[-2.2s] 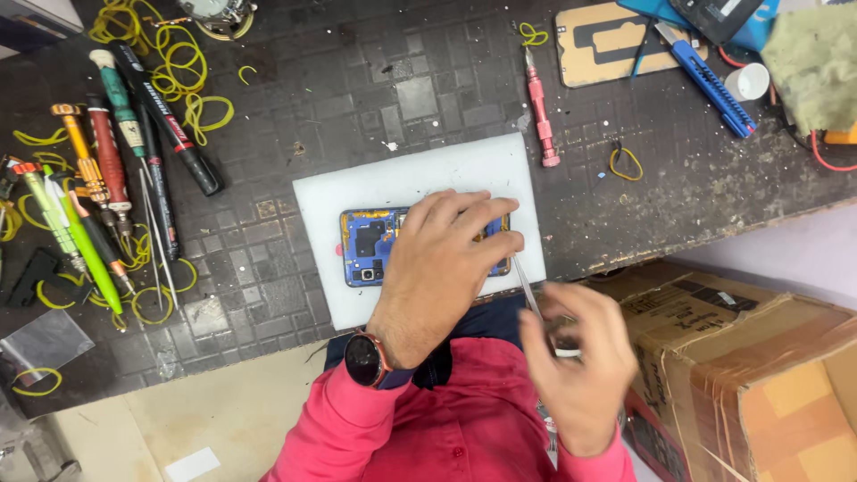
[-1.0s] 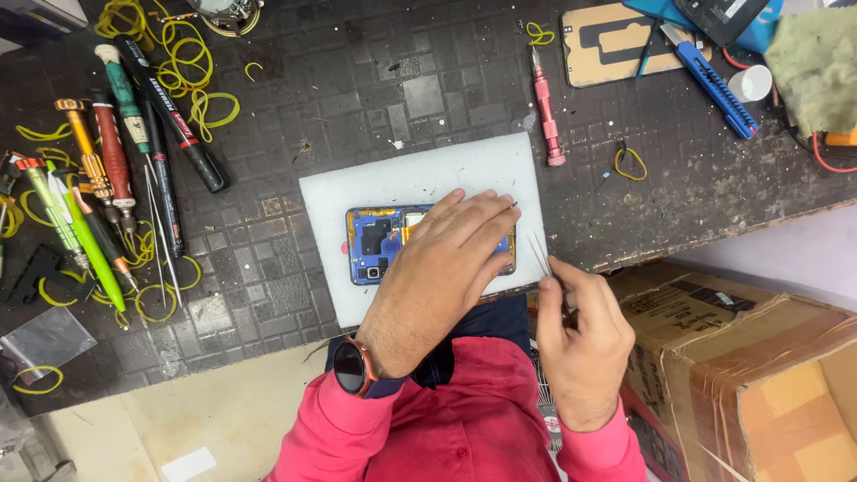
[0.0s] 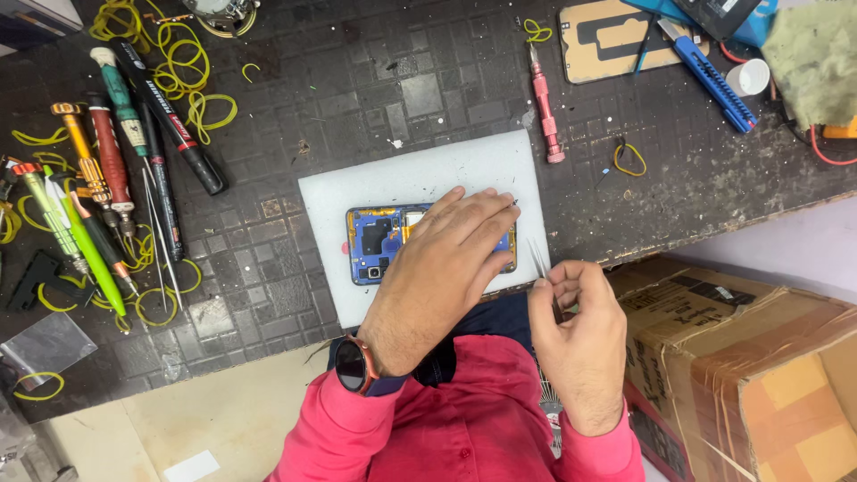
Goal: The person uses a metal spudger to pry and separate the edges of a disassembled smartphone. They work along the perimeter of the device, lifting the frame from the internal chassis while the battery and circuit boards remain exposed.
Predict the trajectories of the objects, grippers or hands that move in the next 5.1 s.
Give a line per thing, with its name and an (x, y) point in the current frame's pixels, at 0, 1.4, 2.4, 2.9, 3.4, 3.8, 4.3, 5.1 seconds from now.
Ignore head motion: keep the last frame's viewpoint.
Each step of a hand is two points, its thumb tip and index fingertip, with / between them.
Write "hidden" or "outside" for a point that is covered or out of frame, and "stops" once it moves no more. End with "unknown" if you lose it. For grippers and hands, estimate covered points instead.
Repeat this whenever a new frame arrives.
metal tweezers (prying tool): (552, 292) (535, 285) (540, 284) (537, 280) (554, 267) (577, 258) (572, 247) (586, 237)
right hand: (540, 279)/(554, 278) (521, 274)/(535, 281) (526, 267)/(530, 247) (528, 272)/(526, 243) (535, 268)/(537, 257) (557, 261)/(541, 235) (546, 251)/(534, 230) (543, 244)/(546, 226)

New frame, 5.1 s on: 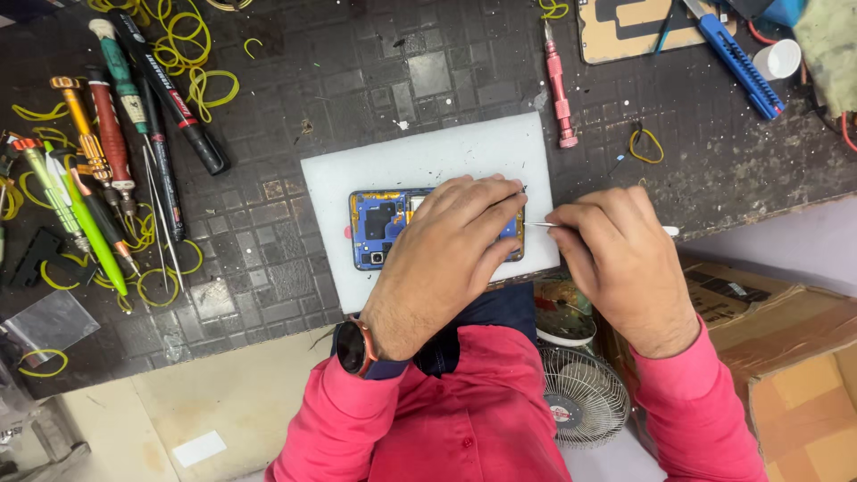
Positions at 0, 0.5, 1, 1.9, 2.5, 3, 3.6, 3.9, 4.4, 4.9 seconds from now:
metal tweezers (prying tool): (601, 228) (613, 230) (574, 271) (549, 273) (544, 266) (547, 264) (541, 268) (547, 270) (554, 302) (547, 328)
left hand: (515, 249)/(520, 201) (513, 249)/(518, 200) (514, 246)/(520, 197) (510, 245)/(516, 195) (512, 243)/(519, 197) (512, 242)/(520, 197) (511, 243)/(517, 199) (512, 252)/(520, 234) (530, 278)/(517, 267) (524, 288)/(518, 281)
right hand: (556, 234)/(560, 215) (556, 230)/(559, 213) (545, 250)/(555, 240) (532, 249)/(543, 248) (530, 234)/(539, 238) (531, 230)/(540, 228) (524, 246)/(535, 238) (527, 252)/(539, 245) (543, 284)/(553, 281) (526, 323)/(539, 312)

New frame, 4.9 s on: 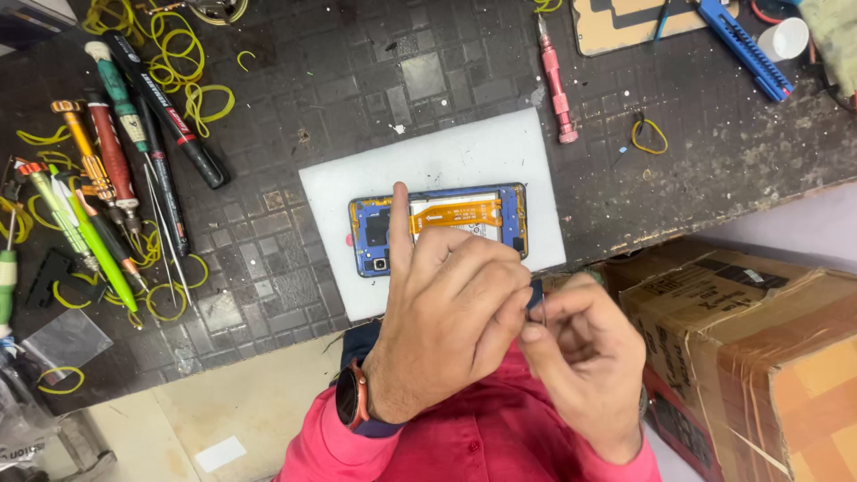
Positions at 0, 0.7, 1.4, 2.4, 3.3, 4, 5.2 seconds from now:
opened blue smartphone: (439, 230) (438, 218) (435, 222) (435, 228) (435, 226) (435, 223) (429, 216)
metal tweezers (prying tool): (552, 328) (553, 278) (540, 271) (550, 268) (559, 258) (592, 239) (596, 230)
left hand: (526, 290)/(520, 284) (517, 252)/(502, 180) (512, 261)/(506, 170) (508, 266)/(509, 175) (510, 267)/(509, 175) (509, 262)/(507, 172) (506, 257)/(500, 167)
right hand: (531, 324)/(543, 312) (541, 268)/(553, 285) (526, 253)/(543, 274) (529, 240)/(543, 246) (546, 234)/(549, 225) (548, 229)/(555, 218) (538, 224)/(544, 208)

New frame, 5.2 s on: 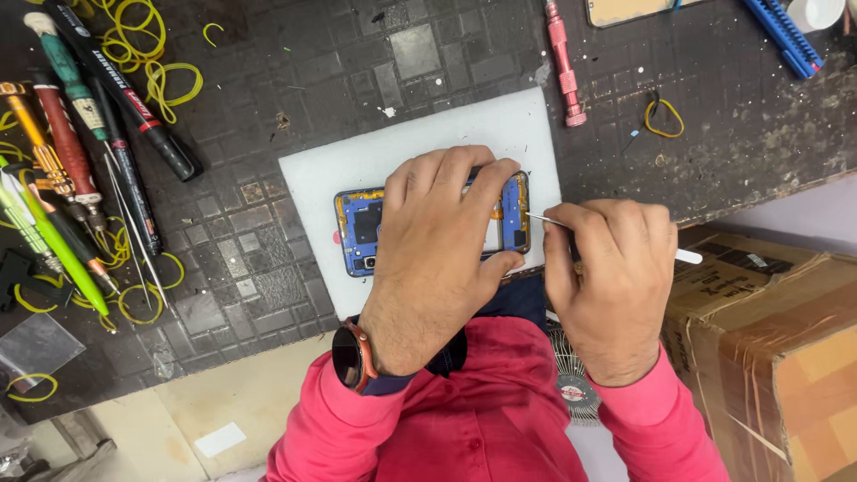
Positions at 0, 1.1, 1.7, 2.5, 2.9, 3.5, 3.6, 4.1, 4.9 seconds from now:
opened blue smartphone: (433, 224) (447, 223) (464, 214) (475, 246) (475, 245) (470, 250) (471, 247) (460, 251) (469, 277)
metal tweezers (prying tool): (613, 236) (592, 262) (598, 270) (567, 228) (569, 228) (567, 226) (567, 224) (570, 214) (612, 198)
left hand: (515, 262)/(511, 168) (511, 223)/(490, 181) (462, 82)/(513, 104) (470, 135)/(561, 175) (471, 133)/(563, 175) (471, 137)/(557, 185) (468, 141)/(554, 191) (475, 143)/(553, 190) (510, 178)/(530, 230)
right hand: (550, 226)/(557, 211) (572, 247)/(581, 234) (581, 258)/(581, 263) (543, 209)/(557, 200) (542, 210)/(555, 209) (536, 203)/(556, 200) (536, 200)/(555, 197) (533, 196)/(553, 179) (600, 210)/(573, 193)

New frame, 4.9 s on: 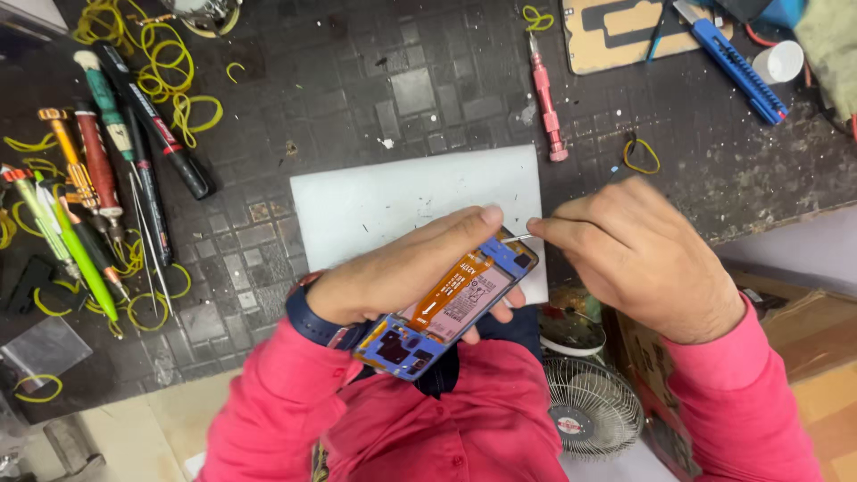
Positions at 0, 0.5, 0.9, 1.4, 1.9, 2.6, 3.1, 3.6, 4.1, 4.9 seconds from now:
opened blue smartphone: (446, 303) (423, 280) (420, 265) (414, 263) stops
metal tweezers (prying tool): (576, 232) (578, 252) (571, 261) (568, 264) (568, 260) (569, 253) (573, 253) (573, 249) stops
left hand: (482, 212)/(506, 260) (470, 262)/(484, 252) (479, 257)/(484, 236) (472, 311)/(484, 225) (472, 306)/(482, 219) (468, 306)/(483, 220) (467, 304)/(476, 215) (467, 304)/(475, 209) (466, 301)/(474, 220) (469, 301)/(477, 218)
right hand: (568, 243)/(539, 227) (571, 261)/(544, 240) (560, 267)/(527, 243) (543, 275)/(542, 262) (543, 270)/(528, 248) (538, 261)/(541, 246) (536, 259)/(540, 244) (539, 260)/(550, 240) (542, 254)/(529, 240) (539, 256)/(540, 239)

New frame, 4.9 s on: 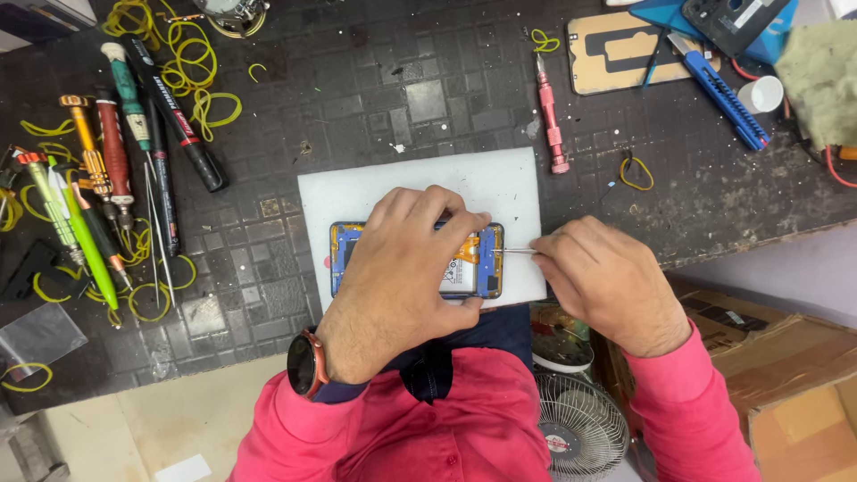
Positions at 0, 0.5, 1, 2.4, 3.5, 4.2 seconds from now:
metal tweezers (prying tool): (568, 254) (563, 254) (562, 252) (584, 278) (700, 313) (695, 315)
left hand: (471, 302)/(483, 223) (471, 299)/(482, 217) (471, 299)/(482, 215) (506, 318)/(500, 263) (387, 362)/(376, 368) (471, 325)/(460, 242)
right hand: (538, 263)/(540, 247) (535, 263)/(536, 243) (533, 258)/(536, 239) (549, 291)/(546, 272) (677, 305)/(673, 296) (702, 315)/(697, 309)

